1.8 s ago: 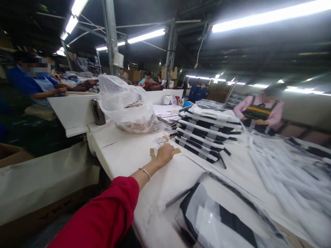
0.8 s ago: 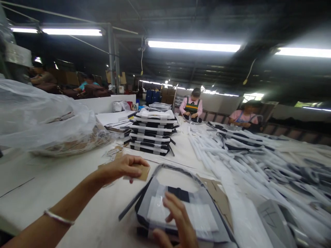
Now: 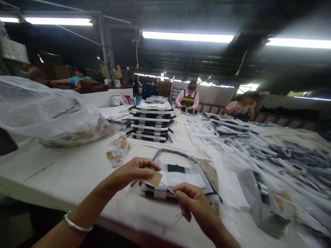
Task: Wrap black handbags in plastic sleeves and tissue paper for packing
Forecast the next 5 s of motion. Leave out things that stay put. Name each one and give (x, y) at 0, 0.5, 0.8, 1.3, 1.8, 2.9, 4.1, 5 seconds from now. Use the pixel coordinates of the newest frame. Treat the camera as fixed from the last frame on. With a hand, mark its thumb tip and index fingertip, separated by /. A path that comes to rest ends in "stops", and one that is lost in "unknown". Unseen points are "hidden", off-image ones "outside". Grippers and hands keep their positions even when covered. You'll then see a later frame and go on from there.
brown and white hang tag with string: (154, 179) (160, 181) (163, 183) (164, 187) (165, 194) hidden (179, 165) hidden
black handbag in protective wrapping: (177, 178) (177, 178) (177, 178) (177, 178) (177, 178) (177, 178) (177, 185) (172, 183)
left hand: (156, 174)/(160, 171) (161, 176)/(164, 173) (163, 178)/(166, 175) (164, 181)/(167, 178) (166, 187)/(169, 184) (177, 202)/(175, 209) (151, 158)/(155, 158) (151, 159)/(156, 159)
right hand: (174, 191)/(171, 197) (171, 197)/(170, 195) (176, 196)/(174, 195) (177, 200)/(171, 191) (176, 211)/(173, 206) (179, 209)/(179, 206) (163, 159)/(162, 158) (156, 159)/(157, 163)

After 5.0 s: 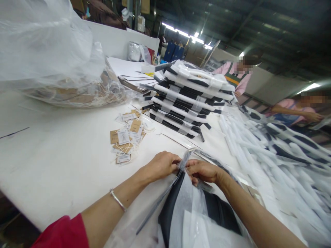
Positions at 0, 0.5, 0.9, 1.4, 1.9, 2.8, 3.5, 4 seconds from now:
brown and white hang tag with string: hidden hidden (193, 173) (183, 154) (180, 162) (172, 162) (173, 163) (169, 162)
left hand: (175, 167)/(183, 168) (174, 163)/(175, 166) (180, 160)/(179, 164) (183, 158)/(177, 159) (178, 151)/(176, 154) (179, 161)/(178, 163) (172, 156)/(168, 160) (166, 160)/(171, 157)
right hand: (185, 173)/(184, 176) (190, 180)/(183, 172) (198, 174)/(202, 180) (181, 160)/(184, 160) (181, 159)/(183, 162) (180, 158)/(180, 160) (180, 161)/(177, 161) (180, 159)/(175, 156)

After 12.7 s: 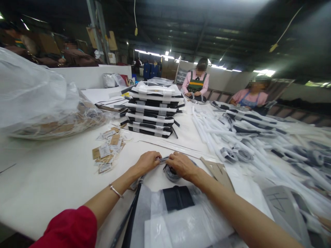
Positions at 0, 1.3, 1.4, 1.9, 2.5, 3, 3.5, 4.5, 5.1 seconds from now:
coiled strap wrapped in plastic: (173, 171) (163, 168) (163, 168) (164, 169) (164, 169) (164, 169) (165, 170) (165, 167) (167, 169)
brown cardboard strip: hidden (211, 166) (211, 166) (209, 162) (208, 162) (206, 164) (198, 166) (172, 171) (169, 176)
left hand: (158, 161)/(161, 160) (163, 161)/(162, 159) (164, 162)/(164, 159) (165, 162)/(165, 160) (163, 163)/(165, 160) stops
right hand: (170, 165)/(168, 166) (237, 166)/(234, 170) (247, 171)/(244, 175) (210, 170)/(213, 171) (210, 165)/(214, 166) (212, 175)/(212, 172) unknown

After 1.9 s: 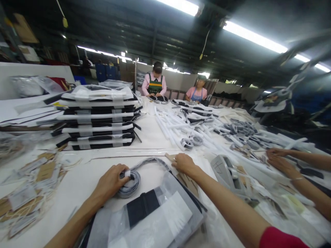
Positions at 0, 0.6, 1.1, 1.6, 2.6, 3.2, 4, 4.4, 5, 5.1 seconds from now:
brown cardboard strip: (171, 158) (171, 158) (169, 160) (160, 166) (127, 186) (128, 191) (125, 186) (114, 198) (108, 199) (114, 195)

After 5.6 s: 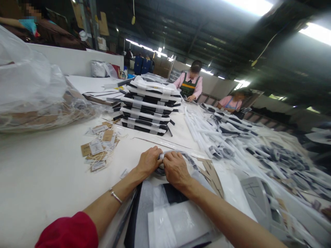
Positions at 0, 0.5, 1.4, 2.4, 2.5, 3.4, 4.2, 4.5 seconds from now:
brown cardboard strip: hidden hidden (160, 149) (160, 161) (161, 161) hidden hidden hidden
left hand: (161, 158)/(161, 155) (160, 165)/(161, 160) (161, 160)/(164, 157) (154, 161)/(159, 161) (155, 161)/(159, 161) (159, 158)/(160, 158) (159, 161)/(160, 159) (159, 161)/(160, 158)
right hand: (165, 164)/(164, 164) (168, 165)/(165, 164) (161, 153)/(161, 153) (163, 165)/(157, 161) (162, 164)/(158, 162) (161, 162)/(160, 164) (161, 163)/(161, 161) (160, 163)/(161, 158)

